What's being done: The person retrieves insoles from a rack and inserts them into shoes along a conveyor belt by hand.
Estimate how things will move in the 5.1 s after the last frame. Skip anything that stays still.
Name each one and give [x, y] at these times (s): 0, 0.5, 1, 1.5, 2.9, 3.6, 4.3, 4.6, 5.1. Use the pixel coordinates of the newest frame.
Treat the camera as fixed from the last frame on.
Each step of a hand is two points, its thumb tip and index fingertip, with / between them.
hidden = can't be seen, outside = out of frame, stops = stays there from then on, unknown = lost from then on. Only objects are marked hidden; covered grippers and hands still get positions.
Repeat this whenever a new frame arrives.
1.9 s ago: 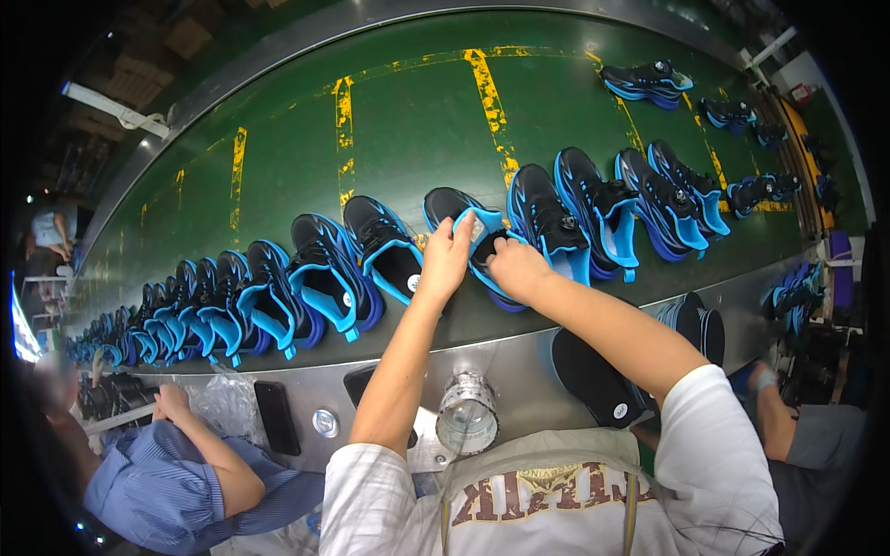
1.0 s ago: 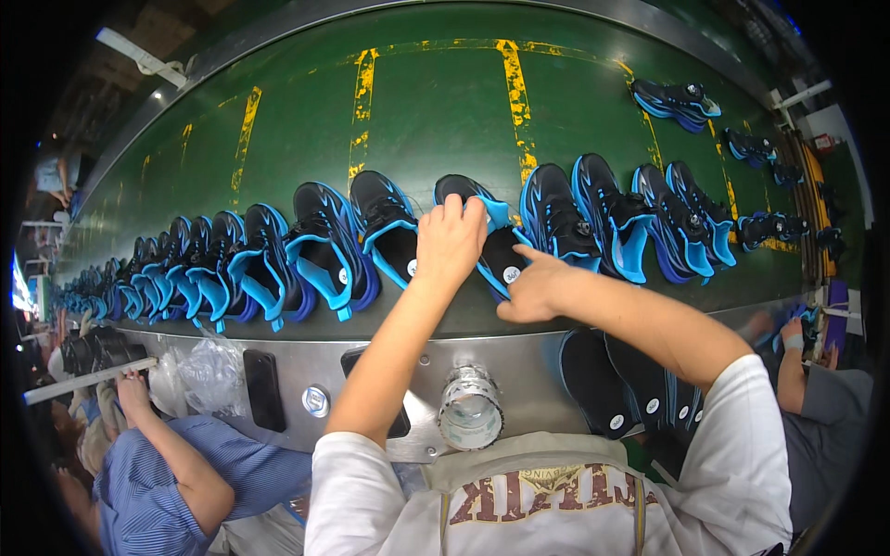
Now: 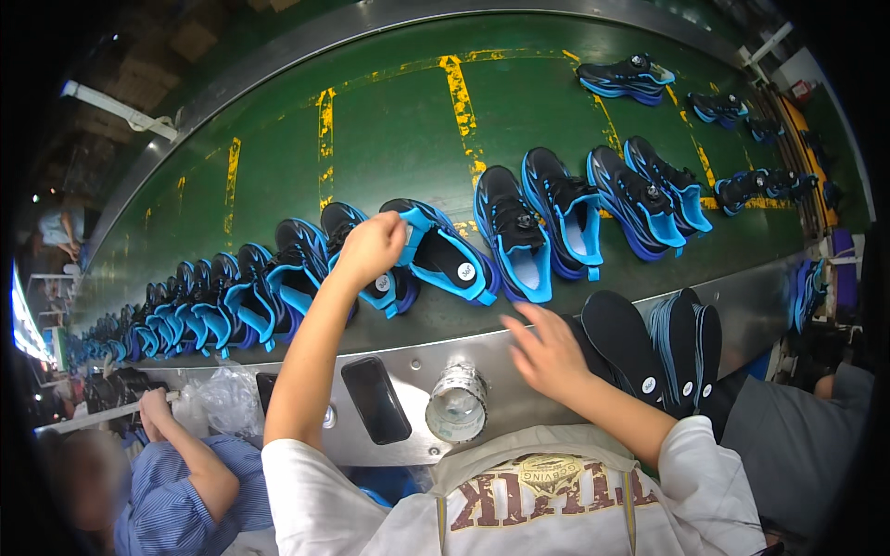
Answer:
black and blue sneaker: [512, 234] [512, 234] [514, 231] [513, 233] [519, 239] [517, 244] [531, 242] stops
black insole with blue underside: hidden [583, 363] [575, 276] [523, 241] hidden [528, 247] [539, 264] [528, 259] [551, 256]
left hand: [396, 228]/[395, 231] [453, 246]/[440, 256] [534, 229]/[518, 209] [520, 197]/[502, 219] [521, 201]/[504, 212] [516, 208]/[491, 206] [522, 238]/[514, 230] [503, 232]/[500, 227] [517, 212]/[513, 230]
right hand: [531, 357]/[530, 331] [598, 414]/[617, 391] [601, 301]/[606, 303] [528, 265]/[534, 255] [523, 262]/[514, 252] [520, 283]/[519, 267] [567, 318]/[570, 308] [610, 314]/[613, 293] [680, 357]/[691, 325]

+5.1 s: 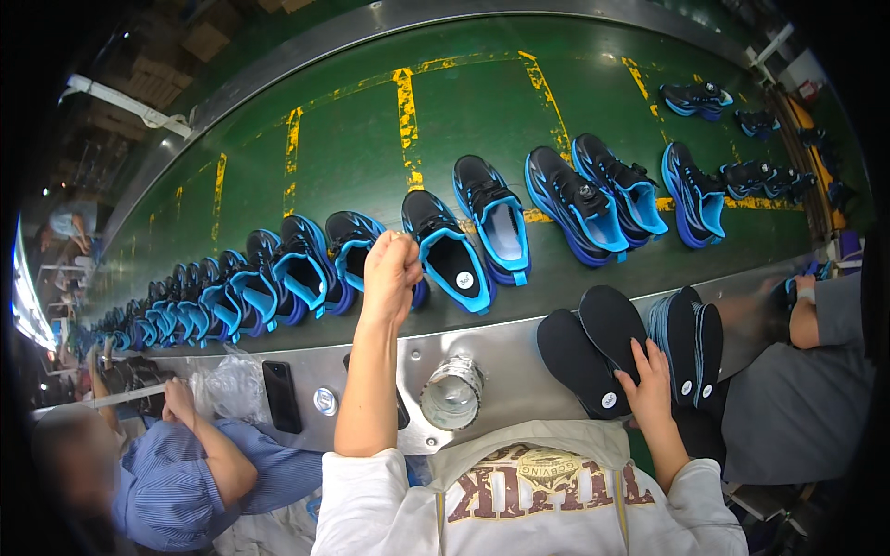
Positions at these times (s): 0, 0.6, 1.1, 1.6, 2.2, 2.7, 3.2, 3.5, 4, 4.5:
black and blue sneaker: [492, 218] [500, 221] [515, 224] [519, 225] [520, 223] [526, 228] [518, 240] [506, 229] stops
black insole with blue underside: [615, 331] [591, 263] [532, 226] [536, 225] [543, 222] [552, 250] [544, 257] [523, 236] stops
black insole with blue underside: hidden hidden hidden hidden hidden hidden hidden hidden [620, 344] [658, 227]
left hand: [411, 228]/[409, 245] [503, 180]/[487, 186] [524, 199]/[509, 205] [520, 192]/[509, 211] [522, 198]/[508, 210] [503, 212]/[493, 197] [514, 257]/[512, 248] [484, 203]/[475, 206] [553, 211]/[538, 223] [578, 176]/[557, 185]
right hand: [624, 375]/[637, 341] [574, 253]/[579, 256] [545, 254]/[547, 240] [549, 242]/[550, 239] [548, 242]/[546, 235] [528, 280]/[558, 268] [563, 309]/[566, 297] [553, 298]/[556, 273] [629, 394]/[642, 374] [674, 262]/[679, 259]

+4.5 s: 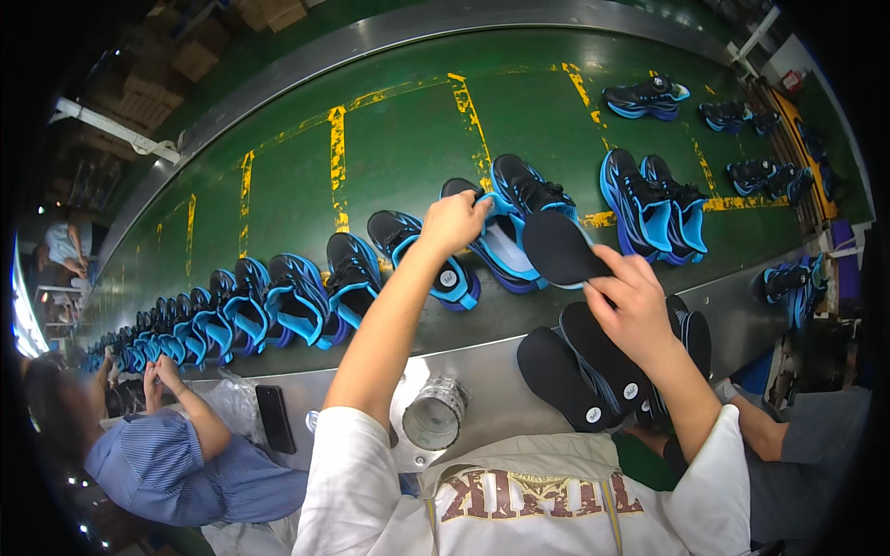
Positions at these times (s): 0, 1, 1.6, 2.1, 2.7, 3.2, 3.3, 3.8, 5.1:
black insole with blue underside: [563, 250] [516, 247] [511, 244] hidden hidden [513, 258] [515, 257] [509, 256] [498, 254]
left hand: [489, 202]/[471, 213] [501, 221]/[483, 222] [499, 215]/[480, 223] [510, 222]/[491, 214] [492, 211]/[470, 209] [496, 227]/[485, 212] [499, 231]/[485, 212] [490, 239]/[488, 230] [469, 225]/[464, 218]
right hand: [586, 288]/[592, 284] [516, 261]/[518, 262] [533, 267]/[526, 259] [504, 256]/[494, 248] [513, 268]/[513, 261] [533, 285]/[531, 276] [534, 287]/[533, 276] [537, 304]/[536, 291] [642, 311]/[643, 289]

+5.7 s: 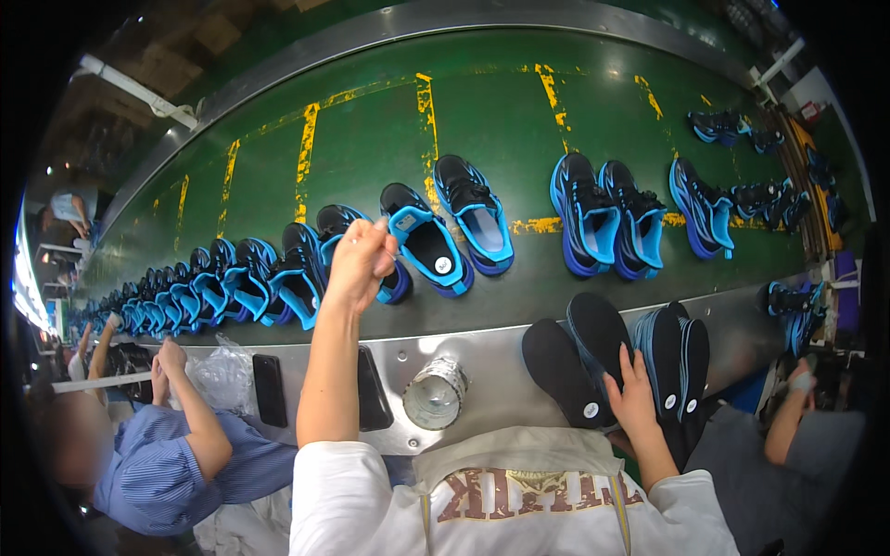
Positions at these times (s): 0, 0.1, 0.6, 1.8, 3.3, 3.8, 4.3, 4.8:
black and blue sneaker: [473, 213] [473, 213] [481, 218] [516, 239] stops
black insole with blue underside: [601, 338] [602, 340] [627, 320] [529, 246] hidden hidden hidden hidden
left hand: [392, 220]/[382, 235] [423, 215]/[407, 224] [492, 200]/[478, 187] [516, 206]/[509, 230] [545, 236]/[527, 218] [547, 240]/[528, 217] [548, 242]/[531, 217] [526, 228]/[507, 218]
right hand: [607, 382]/[624, 349] [608, 387]/[625, 353] [657, 341]/[660, 322] [542, 265]/[543, 263] [518, 254]/[509, 245] [514, 255]/[505, 247] [510, 255]/[501, 248] [529, 266]/[520, 259]

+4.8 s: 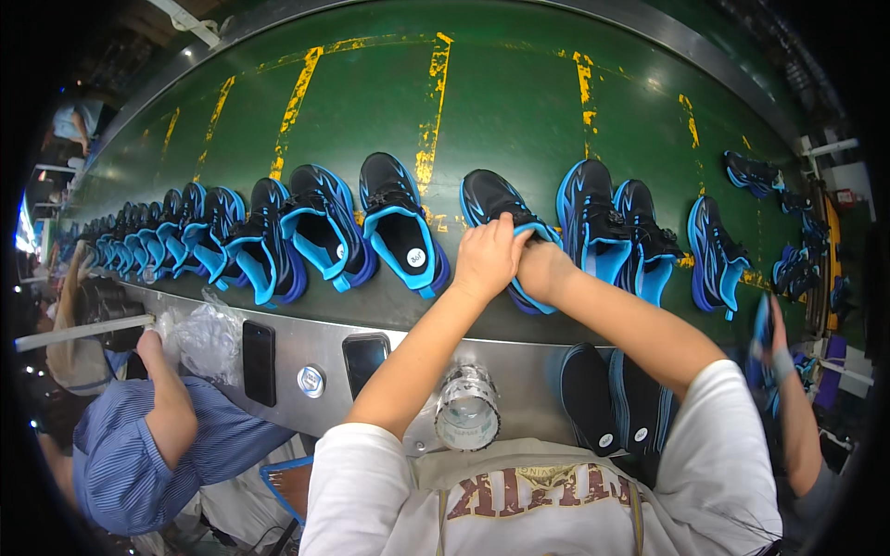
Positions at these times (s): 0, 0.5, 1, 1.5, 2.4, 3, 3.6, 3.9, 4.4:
black and blue sneaker: [510, 236] [519, 237] [530, 246] [515, 242] stops
black and blue sneaker: [594, 227] [594, 227] [594, 227] [594, 227] [594, 227] [603, 245] stops
black insole with blue underside: hidden [536, 263] [556, 280] [532, 262] stops
black insole with blue underside: hidden hidden hidden [614, 397] [625, 393] [656, 277] [630, 257] [627, 251] [616, 251]
left hand: [528, 232]/[509, 215] [528, 231]/[520, 212] [528, 253]/[529, 250] [508, 229]/[503, 223] [620, 238]/[602, 211] [625, 207]/[602, 229] [633, 214]/[604, 224] [635, 216]/[605, 228] [622, 213]/[595, 227]
right hand: [521, 271]/[513, 259] [533, 308]/[553, 298] [557, 339]/[564, 324] [600, 302]/[613, 273] [614, 443]/[633, 422] [660, 293]/[659, 291] [628, 293]/[632, 280] [615, 270]/[614, 269] [610, 276]/[611, 274]

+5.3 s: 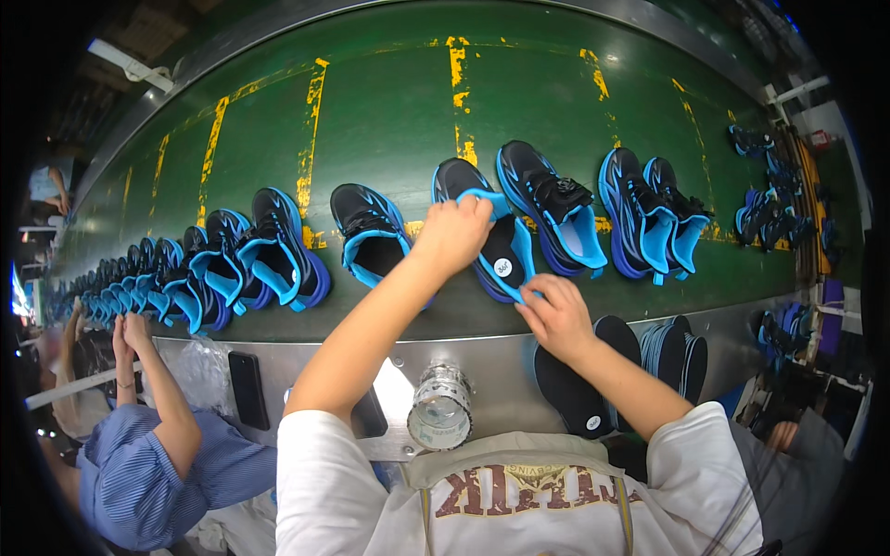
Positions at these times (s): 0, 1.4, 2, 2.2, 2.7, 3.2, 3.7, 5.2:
black and blue sneaker: [549, 207] [545, 210] [556, 231] [561, 227] [555, 226] [560, 230] [561, 230] [571, 230]
black insole with blue underside: [620, 347] [682, 301] [579, 240] [579, 232] [566, 229] [567, 233] [581, 244] [581, 245]
black insole with blue underside: hidden [626, 380] [626, 380] [626, 380] [626, 380] [626, 380] [626, 380] [710, 353]
left hand: [486, 232]/[476, 224] [560, 195]/[538, 181] [575, 207]/[552, 212] [574, 193]/[557, 205] [567, 190]/[550, 213] [565, 194]/[545, 191] [563, 222]/[554, 204] [654, 214]/[643, 181]
right hand: [522, 316]/[524, 301] [676, 298]/[670, 300] [583, 259]/[587, 246] [585, 264]/[587, 257] [566, 250]/[566, 247] [580, 262]/[578, 258] [594, 287]/[602, 280] [682, 375]/[703, 343]

